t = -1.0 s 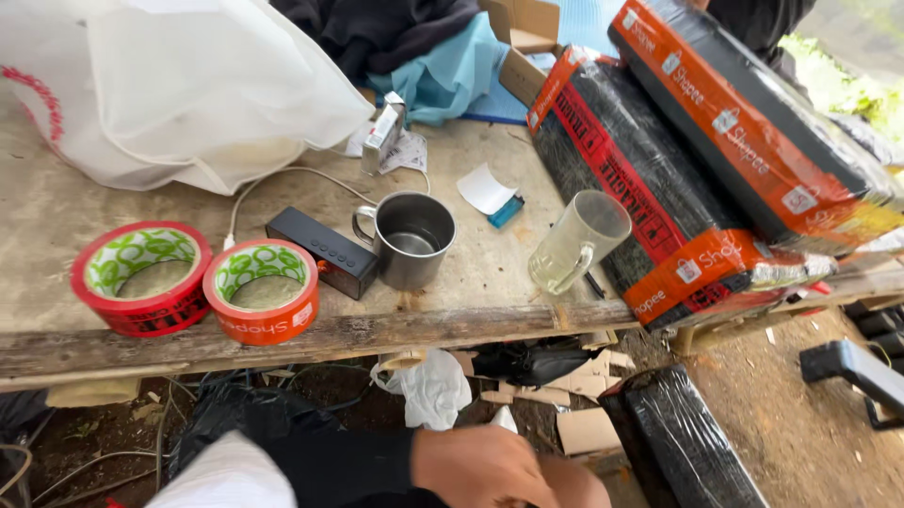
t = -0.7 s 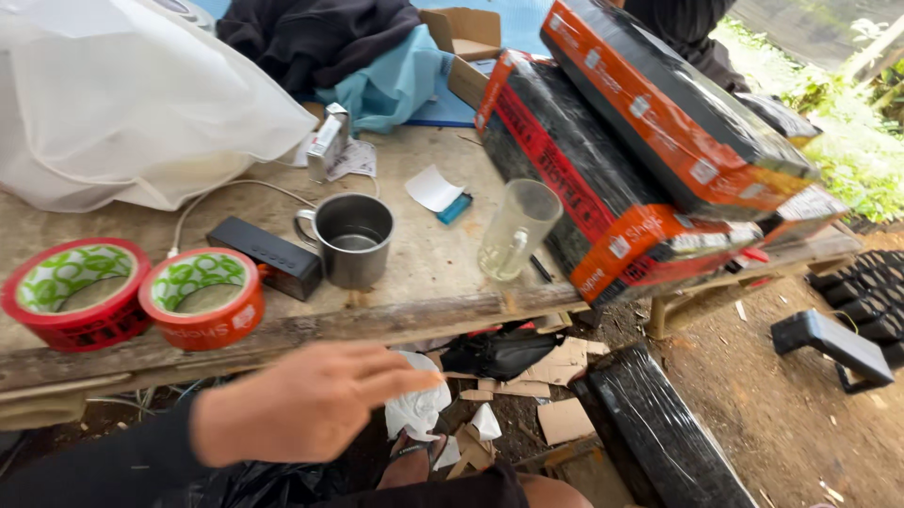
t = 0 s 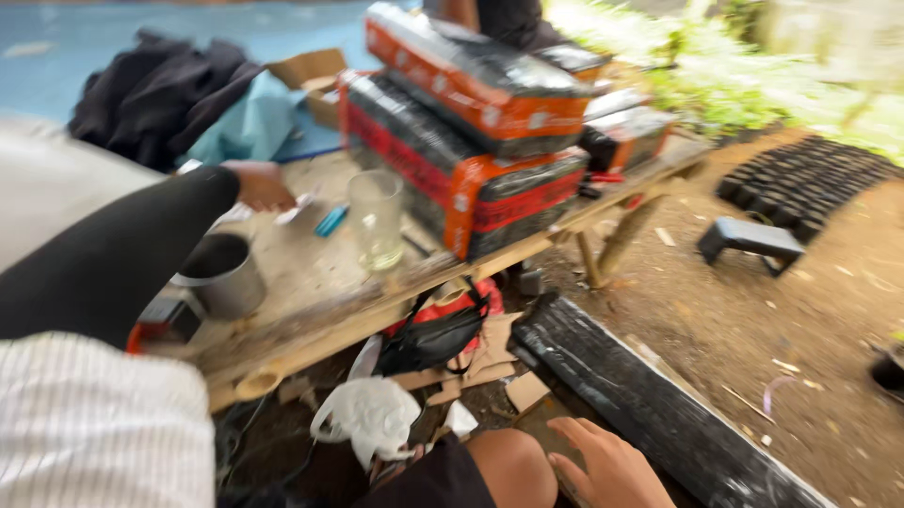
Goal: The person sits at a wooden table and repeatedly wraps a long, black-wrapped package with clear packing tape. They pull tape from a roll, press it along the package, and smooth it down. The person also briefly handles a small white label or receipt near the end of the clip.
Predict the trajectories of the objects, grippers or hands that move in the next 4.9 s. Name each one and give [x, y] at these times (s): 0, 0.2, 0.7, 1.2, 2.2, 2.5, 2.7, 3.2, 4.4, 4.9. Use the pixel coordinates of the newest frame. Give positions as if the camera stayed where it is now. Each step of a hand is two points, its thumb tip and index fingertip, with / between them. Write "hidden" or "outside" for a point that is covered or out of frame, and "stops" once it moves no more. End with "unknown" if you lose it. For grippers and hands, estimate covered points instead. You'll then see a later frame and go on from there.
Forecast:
single white shipping label: [294, 210] [294, 210] [308, 216] [425, 293] [700, 476] [653, 459] [668, 408] [679, 443] hidden hidden
left hand: [302, 217]/[314, 215] [295, 200]/[329, 180] [324, 236]/[365, 205] unknown
right hand: [553, 458]/[550, 419] [557, 445]/[558, 409] [581, 492]/[596, 453] outside [728, 481]/[728, 481] [659, 452]/[673, 431] [675, 433]/[688, 409] [685, 478]/[670, 465] [405, 338]/[389, 316] [251, 204]/[254, 191]

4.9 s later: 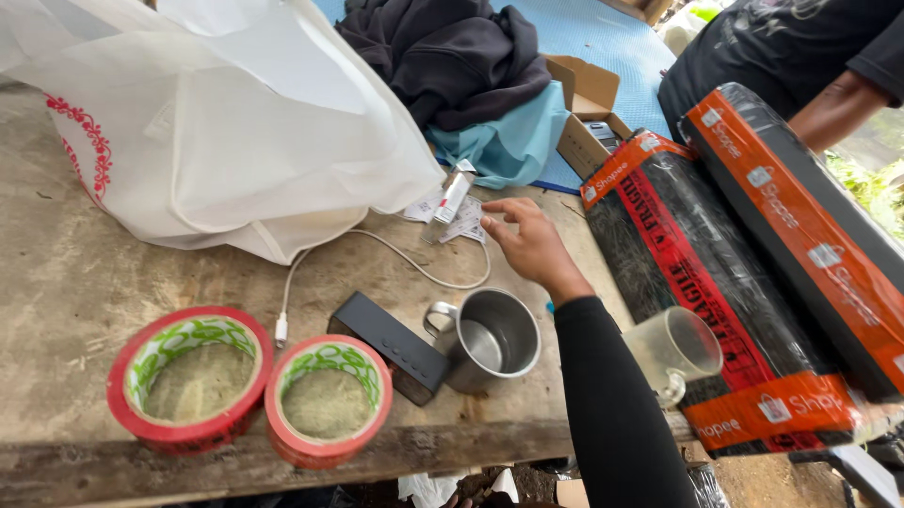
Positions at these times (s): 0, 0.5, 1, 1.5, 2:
bunch of white shipping labels: [459, 217] [499, 178] outside outside outside
right hand: [481, 220]/[484, 202] [494, 182]/[503, 164] outside outside outside

